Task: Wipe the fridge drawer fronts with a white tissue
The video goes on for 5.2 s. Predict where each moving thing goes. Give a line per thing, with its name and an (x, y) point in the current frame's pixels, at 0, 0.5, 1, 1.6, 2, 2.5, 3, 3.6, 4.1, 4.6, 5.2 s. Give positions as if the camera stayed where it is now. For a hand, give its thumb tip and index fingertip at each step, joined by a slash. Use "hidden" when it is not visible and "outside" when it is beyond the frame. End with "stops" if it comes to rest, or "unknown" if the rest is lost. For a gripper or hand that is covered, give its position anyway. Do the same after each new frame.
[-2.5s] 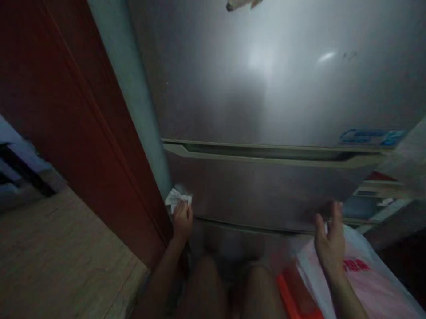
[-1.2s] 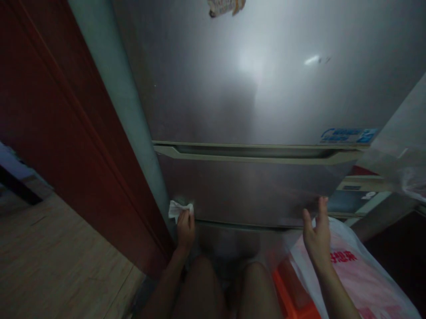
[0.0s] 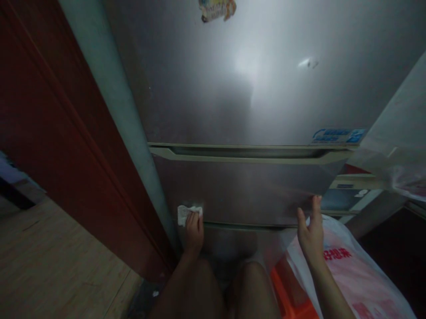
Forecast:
white tissue: (188, 214) (196, 166) (176, 170) (188, 164) (160, 166) (168, 164) (195, 166) (151, 166) (161, 170) (157, 163) (151, 186)
left hand: (200, 215)/(204, 219) (216, 165)/(217, 174) (174, 170)/(172, 184) (209, 166)/(210, 175) (160, 168)/(162, 176) (175, 164)/(172, 175) (213, 166)/(211, 177) (151, 164)/(149, 173) (155, 166)/(156, 173) (148, 157)/(151, 163) (144, 186)/(148, 188)

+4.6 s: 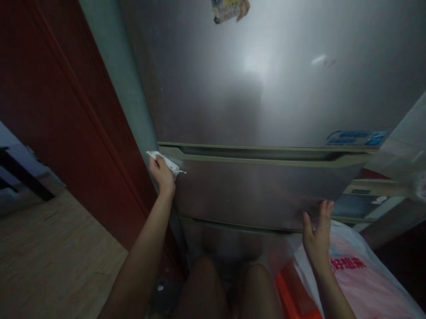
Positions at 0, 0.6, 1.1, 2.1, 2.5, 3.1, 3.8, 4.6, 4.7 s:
white tissue: (166, 162) (159, 184) (176, 204) (176, 209) (176, 205) (175, 202) (173, 228) (179, 212) (181, 213)
left hand: (157, 156)/(160, 161) (153, 183)/(156, 185) (176, 201)/(176, 205) (173, 202)/(175, 207) (173, 199)/(175, 203) (173, 202)/(175, 209) (164, 235)/(167, 238) (181, 211)/(182, 217) (183, 212)/(184, 220)

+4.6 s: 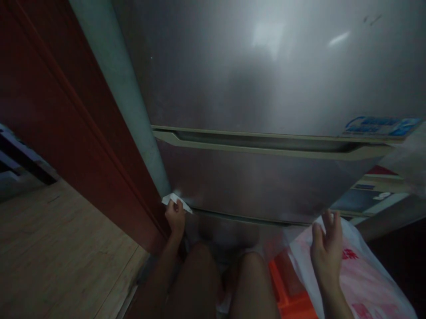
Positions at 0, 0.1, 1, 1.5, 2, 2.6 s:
white tissue: (176, 201) (179, 203) (165, 207) (174, 192) (232, 217) (251, 253)
left hand: (179, 200)/(180, 206) (180, 201)/(182, 209) (163, 206)/(167, 210) (185, 192)/(185, 199) (241, 225)/(242, 230) (251, 246)/(250, 249)
right hand: (314, 224)/(336, 211) (315, 233)/(335, 221) (287, 255)/(295, 241) (287, 260)/(292, 246) (273, 261)/(271, 245) (279, 248)/(269, 237)

